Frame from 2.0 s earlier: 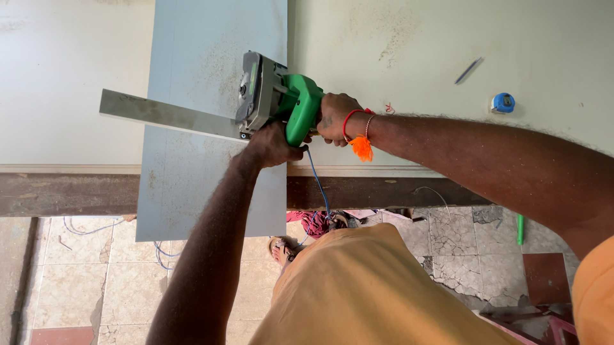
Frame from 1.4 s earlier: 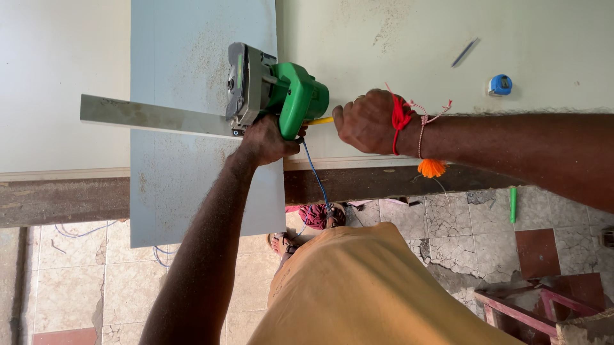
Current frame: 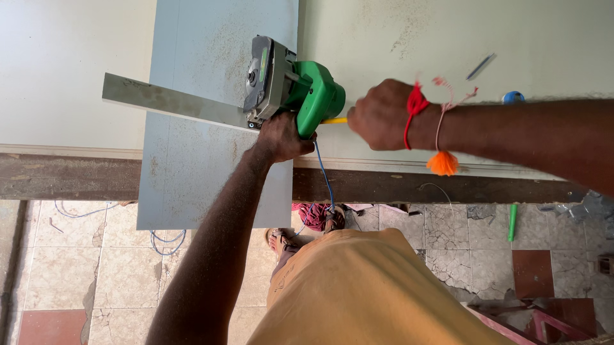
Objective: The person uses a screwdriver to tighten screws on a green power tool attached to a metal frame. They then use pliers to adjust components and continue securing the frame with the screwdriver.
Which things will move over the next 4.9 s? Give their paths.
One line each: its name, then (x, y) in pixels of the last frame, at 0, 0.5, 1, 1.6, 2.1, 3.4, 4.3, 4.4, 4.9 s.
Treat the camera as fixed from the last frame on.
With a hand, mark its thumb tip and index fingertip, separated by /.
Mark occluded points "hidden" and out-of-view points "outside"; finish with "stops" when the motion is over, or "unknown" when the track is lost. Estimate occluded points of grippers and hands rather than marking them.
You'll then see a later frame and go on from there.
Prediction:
aluminium guide bar: (178, 103) (181, 102) (180, 105) (188, 101) (190, 99) (193, 114) (188, 118) (188, 118) (202, 124)
yellow screwdriver: (335, 121) (332, 117) (333, 115) (342, 113) (406, 99) (397, 108) (397, 108) (397, 108) (397, 97)
left hand: (312, 143)/(305, 125) (309, 143)/(311, 128) (311, 141)/(313, 128) (309, 139)/(300, 119) (301, 135)/(294, 114) (298, 150)/(296, 130) (274, 160)/(262, 149) (265, 158)/(252, 152) (260, 140)/(246, 139)
right hand: (364, 130)/(368, 121) (369, 125)/(379, 126) (366, 117)/(376, 114) (383, 113)/(382, 110) (419, 123)/(423, 117) (344, 131)/(345, 126) (389, 127)/(401, 118) (395, 131)/(410, 121) (420, 133)/(406, 114)

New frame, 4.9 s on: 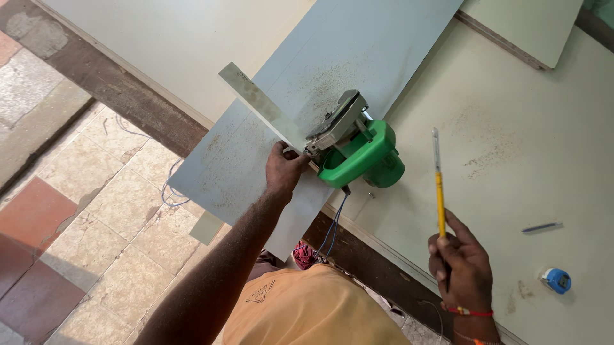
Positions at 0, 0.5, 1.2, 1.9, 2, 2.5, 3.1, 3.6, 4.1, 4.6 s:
green circular saw: (355, 144) (370, 141) (374, 139) (371, 139) (369, 138) (370, 141) (372, 140) (370, 140) stops
aluminium guide bar: (269, 113) (280, 108) (278, 103) (279, 106) (278, 104) (278, 104) (282, 103) stops
yellow screwdriver: (439, 199) (399, 189) (354, 191) (351, 161) (348, 162) (358, 154) (352, 153) (358, 155) (355, 151) (347, 151)
left hand: (306, 157)/(293, 148) (320, 156)/(295, 140) (321, 154)/(317, 150) (326, 160)/(320, 152) stops
right hand: (441, 241)/(438, 218) (418, 241)/(422, 209) (384, 221)/(377, 204) (382, 159)/(381, 162) (378, 158)/(377, 163) (386, 151)/(390, 154) (376, 159)/(392, 163) (389, 163)/(401, 164) (388, 161)/(402, 151) (380, 160)/(395, 158)

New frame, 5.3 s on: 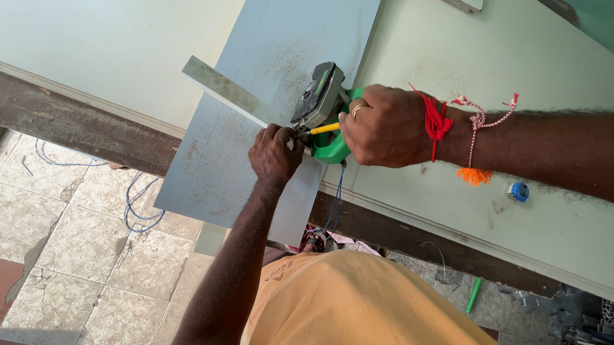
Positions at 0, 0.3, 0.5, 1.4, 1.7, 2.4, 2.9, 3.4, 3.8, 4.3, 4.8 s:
green circular saw: (326, 109) (326, 110) (324, 109) (324, 111) (325, 113) (324, 115) (324, 116) (348, 111) (352, 115) (358, 119) (376, 121)
aluminium guide bar: (236, 96) (237, 97) (235, 95) (235, 99) (231, 100) (232, 97) (234, 95) (232, 94) (228, 96) (237, 102) (272, 103)
yellow screwdriver: (326, 128) (330, 126) (324, 124) (326, 125) (330, 125) (320, 118) (322, 115) (361, 58) (362, 57) (359, 57) (365, 60)
left hand: (298, 140)/(292, 137) (297, 139)/(291, 134) (297, 138)/(291, 134) (294, 142)/(288, 138) (291, 139)/(286, 138) (293, 139)/(286, 137) (289, 137)/(286, 137) (291, 132)/(286, 132) (286, 133)/(282, 134) (290, 137)/(286, 133) (281, 136)/(278, 148)
right hand: (359, 129)/(360, 115) (370, 129)/(382, 123) (359, 125)/(373, 118) (363, 122)/(377, 119) (365, 128)/(373, 120) (361, 108)/(375, 106) (351, 101)/(365, 98) (370, 91)/(377, 96) (366, 94)/(372, 99) (368, 97)/(374, 101) (381, 100)/(377, 104)

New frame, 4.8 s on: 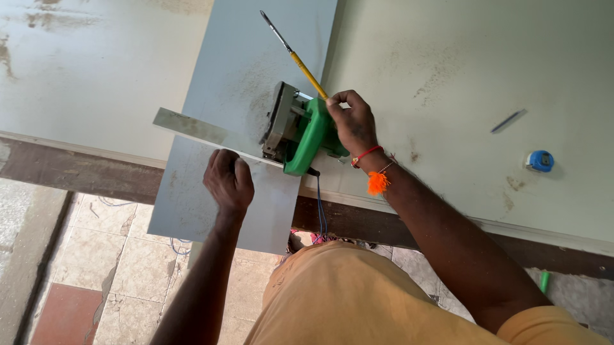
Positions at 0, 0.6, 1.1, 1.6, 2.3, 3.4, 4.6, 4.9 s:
green circular saw: (301, 129) (311, 119) (311, 119) (311, 119) (275, 132) (259, 123) (266, 122) (266, 124)
aluminium guide bar: (211, 134) (220, 131) (220, 131) (220, 131) (195, 147) (190, 135) (196, 134) (196, 136)
yellow screwdriver: (302, 67) (461, 158) (472, 165) (364, 167) (280, 169) (257, 159) (274, 157) (272, 156)
left hand: (237, 158)/(237, 169) (342, 166)/(340, 166) (376, 154)/(378, 148) (301, 193)/(296, 190) (274, 162)/(265, 161) (269, 154)/(263, 154) (273, 156)/(266, 150) (274, 158)/(269, 153)
right hand: (329, 101)/(331, 105) (453, 189)/(446, 189) (463, 194)/(458, 195) (395, 188)/(393, 179) (309, 176)/(302, 165) (268, 162)/(276, 163) (285, 164)/(303, 169) (296, 163)/(302, 156)

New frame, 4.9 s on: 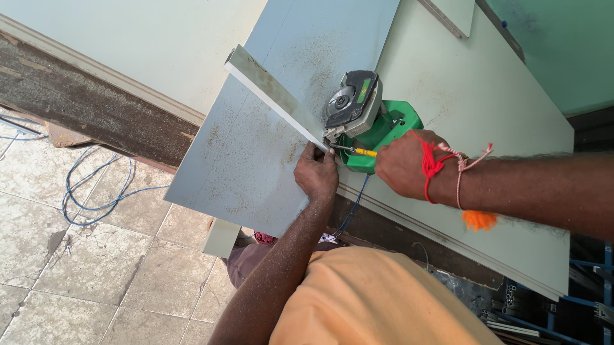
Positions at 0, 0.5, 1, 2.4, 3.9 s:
green circular saw: (368, 119) (373, 123) (374, 139) (401, 157) (399, 153)
aluminium guide bar: (276, 98) (285, 96) (293, 119) (332, 111) (333, 101)
yellow screwdriver: (365, 152) (366, 151) (372, 178) (364, 205) (361, 194)
left hand: (331, 151)/(322, 143) (334, 151)/(325, 142) (305, 106)/(300, 101) (396, 146)/(399, 142) (400, 144)/(390, 141)
right hand: (403, 168)/(408, 164) (391, 167)/(397, 165) (388, 190)/(396, 195) (370, 222)/(372, 223) (368, 218)/(362, 215)

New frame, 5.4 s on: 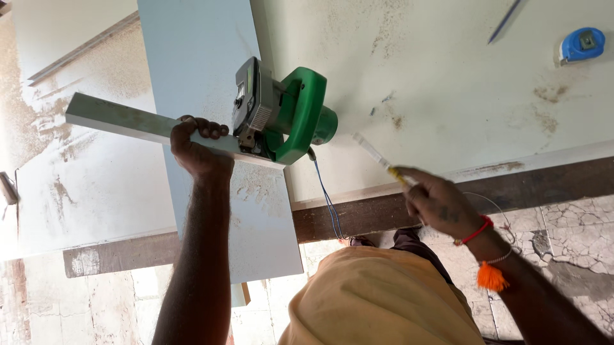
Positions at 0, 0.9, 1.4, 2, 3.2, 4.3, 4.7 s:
green circular saw: (283, 112) (272, 106) (269, 113) (266, 123) (274, 126) (264, 115) (258, 116)
aluminium guide bar: (168, 130) (169, 105) (168, 118) (186, 141) (189, 141) (192, 133) (188, 135)
yellow screwdriver: (391, 170) (322, 160) (303, 159) (350, 167) (286, 163) (273, 145) (266, 155)
left hand: (193, 123)/(192, 127) (184, 99)/(184, 105) (181, 108)/(181, 113) (181, 132)/(190, 137) (280, 172)/(284, 170) (266, 162)/(263, 158) (262, 160)/(262, 158)
right hand: (407, 192)/(394, 173) (349, 170)/(337, 159) (332, 167)/(321, 159) (376, 181)/(359, 166) (312, 177)/(300, 164) (291, 142)/(301, 133) (278, 147)/(293, 150)

